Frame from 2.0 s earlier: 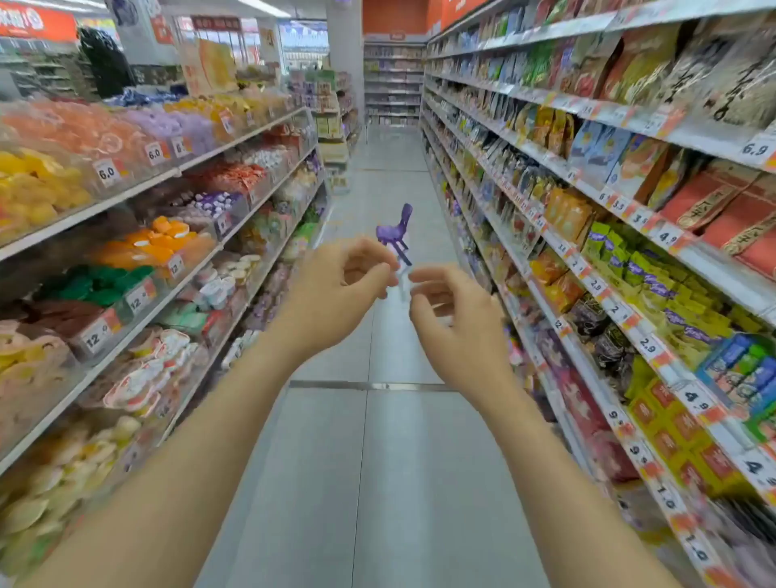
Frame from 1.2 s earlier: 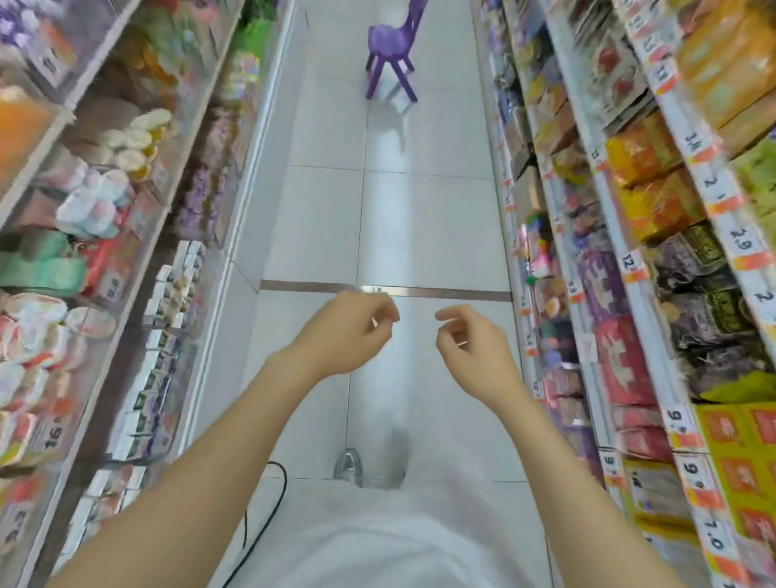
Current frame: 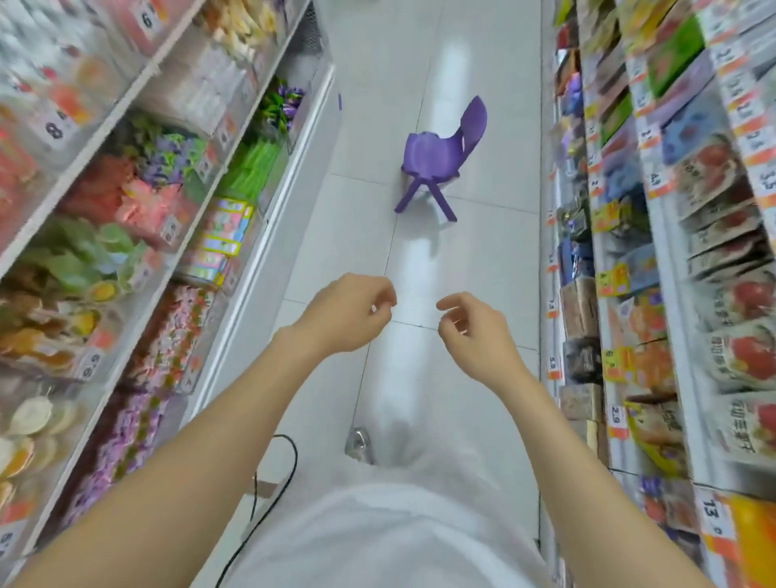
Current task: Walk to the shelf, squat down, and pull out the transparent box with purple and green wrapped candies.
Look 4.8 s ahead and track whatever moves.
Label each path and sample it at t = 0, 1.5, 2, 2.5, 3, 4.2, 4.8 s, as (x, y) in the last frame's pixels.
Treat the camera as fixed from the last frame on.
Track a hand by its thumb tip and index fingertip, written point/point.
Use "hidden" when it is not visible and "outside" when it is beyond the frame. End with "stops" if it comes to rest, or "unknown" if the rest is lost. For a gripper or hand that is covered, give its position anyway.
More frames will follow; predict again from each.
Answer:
clear box of purple and green candies: (279, 107) (279, 107) (279, 107) (279, 107) (279, 107) (286, 106) (296, 100)
left hand: (383, 305)/(392, 306) outside (302, 5)/(304, 7) (295, 77)/(295, 78) (311, 94)/(301, 92) (309, 108)/(307, 108) (322, 85)/(313, 79)
right hand: (449, 320)/(438, 307) outside (311, 1)/(304, 8) (295, 64)/(291, 69) (308, 84)/(302, 85) (313, 102)/(312, 97) (319, 66)/(312, 72)

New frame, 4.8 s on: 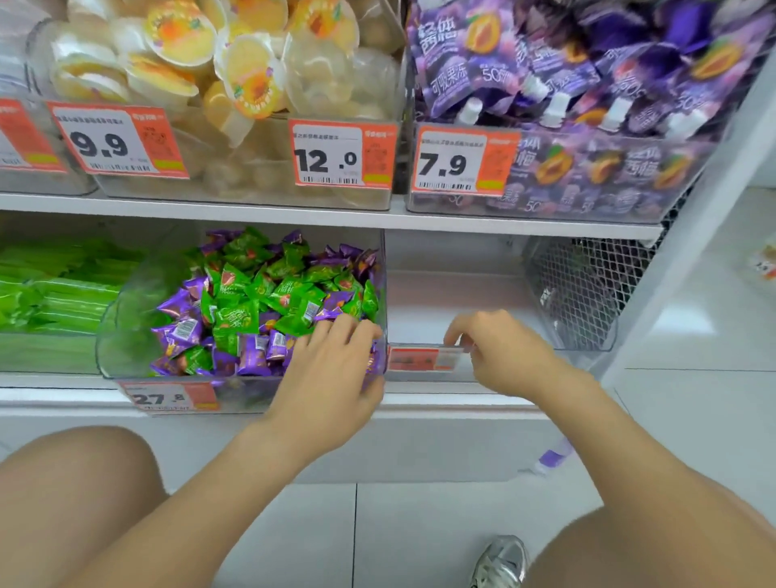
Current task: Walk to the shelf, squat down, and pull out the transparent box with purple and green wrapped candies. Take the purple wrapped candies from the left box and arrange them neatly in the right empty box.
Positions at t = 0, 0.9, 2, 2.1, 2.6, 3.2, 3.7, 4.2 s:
clear plastic box with orange label: (491, 309) (506, 321) stops
purple wrapped candy: hidden hidden hidden (344, 366) (331, 303) (446, 290) (413, 284) (409, 285)
purple wrapped candy: hidden hidden hidden (281, 348) (271, 346) (364, 289) (383, 276) (377, 280)
left hand: (379, 377)/(377, 340) (347, 393)/(342, 376) (269, 363)/(261, 334) (271, 356)/(273, 333) (266, 361)/(270, 329) (368, 294)/(371, 278) (384, 280)/(386, 262) (376, 285)/(377, 269)
right hand: (481, 351)/(447, 342) (431, 389)/(413, 328) (350, 354)/(346, 347) (344, 369)/(340, 351) (339, 298)/(334, 290) (447, 299)/(434, 291) (415, 293)/(406, 289) (417, 287)/(412, 283)

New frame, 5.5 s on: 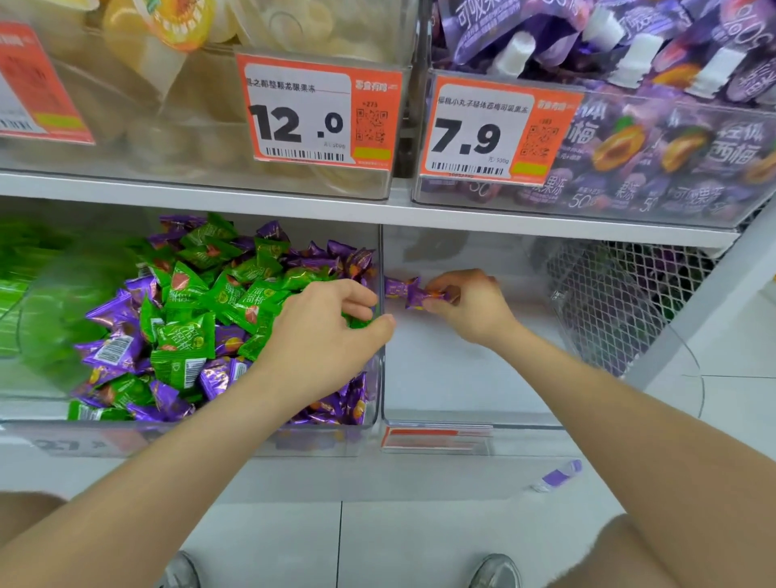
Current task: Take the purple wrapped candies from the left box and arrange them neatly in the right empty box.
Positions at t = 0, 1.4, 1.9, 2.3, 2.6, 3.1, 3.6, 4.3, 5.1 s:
purple wrapped candy: (430, 295) (390, 281) (396, 295) stops
purple wrapped candy: hidden (363, 263) (351, 267) (367, 272) (385, 261) (397, 307) (413, 303) (400, 308) (409, 331)
purple wrapped candy: hidden hidden (341, 296) (311, 279) (317, 266) (348, 295) (353, 301) (347, 295) (439, 303)
left hand: (390, 314)/(378, 300) (370, 277)/(374, 249) (342, 275)/(339, 258) (328, 258)/(329, 253) (333, 275)/(357, 233) (371, 291)/(385, 289) (364, 304)/(356, 267) (364, 310)/(357, 276) (365, 296)/(364, 293)
right hand: (426, 305)/(429, 294) (398, 278)/(387, 279) (407, 280)/(390, 270) (355, 286)/(352, 267) (372, 286)/(374, 265) (386, 310)/(390, 318) (414, 315)/(421, 304) (416, 289)/(418, 282) (446, 309)/(445, 298)

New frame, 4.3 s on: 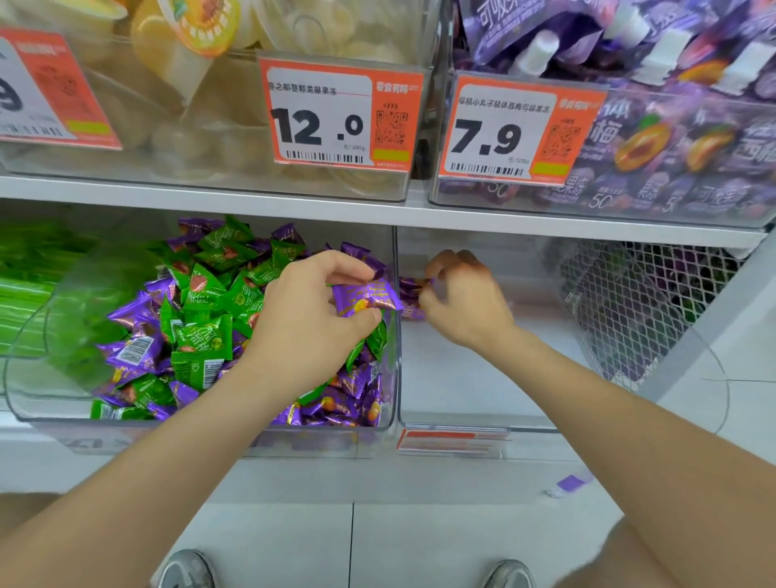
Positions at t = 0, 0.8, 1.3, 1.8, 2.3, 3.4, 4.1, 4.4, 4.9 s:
purple wrapped candy: (413, 310) (425, 333) (425, 333) (428, 334) (425, 318) (420, 320) (411, 316) stops
purple wrapped candy: (367, 297) (456, 306) (418, 305) (411, 307) stops
left hand: (379, 312)/(373, 278) (381, 298)/(380, 295) (414, 325)/(396, 305) (413, 327)/(396, 305) (413, 325)/(394, 305) (408, 314)/(396, 308) (313, 295)/(324, 297) (325, 400)/(320, 345) (278, 331)/(284, 302)
right hand: (430, 291)/(432, 284) (460, 311)/(459, 300) (434, 306)/(420, 297) (427, 345)/(433, 322) (427, 327)/(427, 317) (433, 320)/(426, 312) (430, 290)/(413, 285) (368, 352)/(338, 345) (333, 359)/(330, 350)

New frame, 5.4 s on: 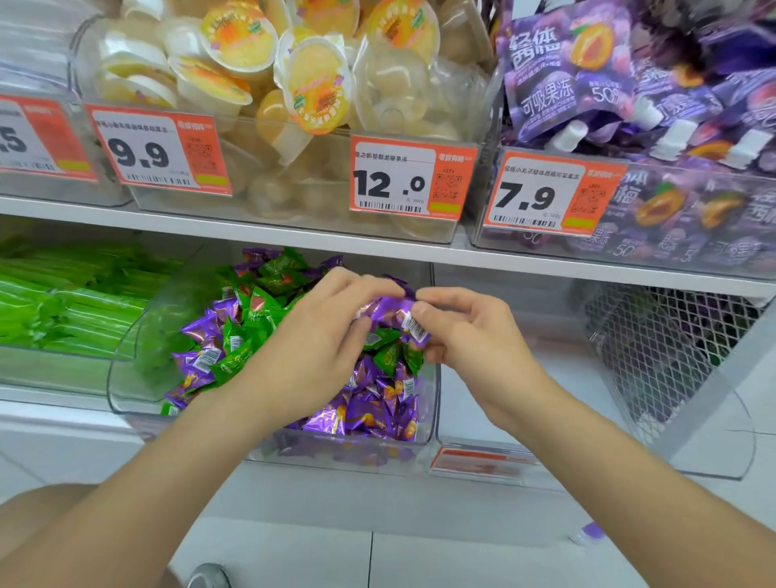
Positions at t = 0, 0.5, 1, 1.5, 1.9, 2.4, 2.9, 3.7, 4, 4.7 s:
purple wrapped candy: (410, 323) (421, 329) (456, 343) (448, 357) stops
purple wrapped candy: (378, 310) (376, 331) (405, 328) (408, 333) (410, 332) (461, 329) (474, 349) (452, 368) stops
left hand: (370, 323)/(399, 288) (416, 341)/(417, 338) (400, 342)/(412, 299) (405, 352)/(421, 311) (412, 352)/(418, 312) (444, 310)/(442, 330) (451, 335)/(457, 328) (421, 352)/(430, 354) (407, 349)/(415, 353) (324, 417)/(356, 391)
right hand: (419, 306)/(415, 300) (423, 334)/(419, 325) (465, 341)/(466, 334) (453, 359)/(447, 349) (457, 367)/(452, 353) (439, 338)/(431, 311) (479, 340)/(471, 338) (462, 370)/(453, 362) (458, 368)/(457, 354) (373, 403)/(376, 398)

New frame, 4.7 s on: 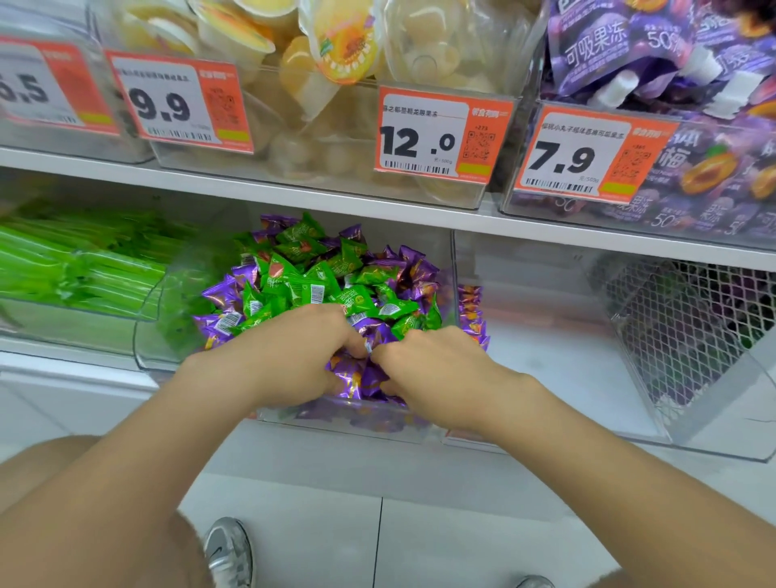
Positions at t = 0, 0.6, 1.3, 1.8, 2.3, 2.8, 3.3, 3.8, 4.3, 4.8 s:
purple wrapped candy: (377, 378) (407, 313) (490, 326) (476, 353) (471, 354) (481, 352) stops
purple wrapped candy: (348, 367) (370, 340) (446, 321) (448, 325) (442, 329) (463, 315) (485, 363) (471, 366) hidden hidden
left hand: (342, 382)/(374, 359) (376, 337)/(364, 321) (465, 316)/(467, 309) (437, 322)/(449, 305) (424, 332)/(447, 308) (456, 334)/(471, 295) (466, 362)/(459, 312) (466, 361)/(458, 311) (349, 327)/(381, 333) (337, 389)/(366, 352)
right hand: (391, 371)/(395, 367) (397, 333)/(409, 309) (490, 308)/(478, 320) (481, 360)/(467, 347) (480, 356)/(482, 348) (470, 322)/(457, 309) (479, 371)/(477, 358) (478, 368)/(472, 352) (471, 323)/(447, 319) (388, 406)/(376, 393)

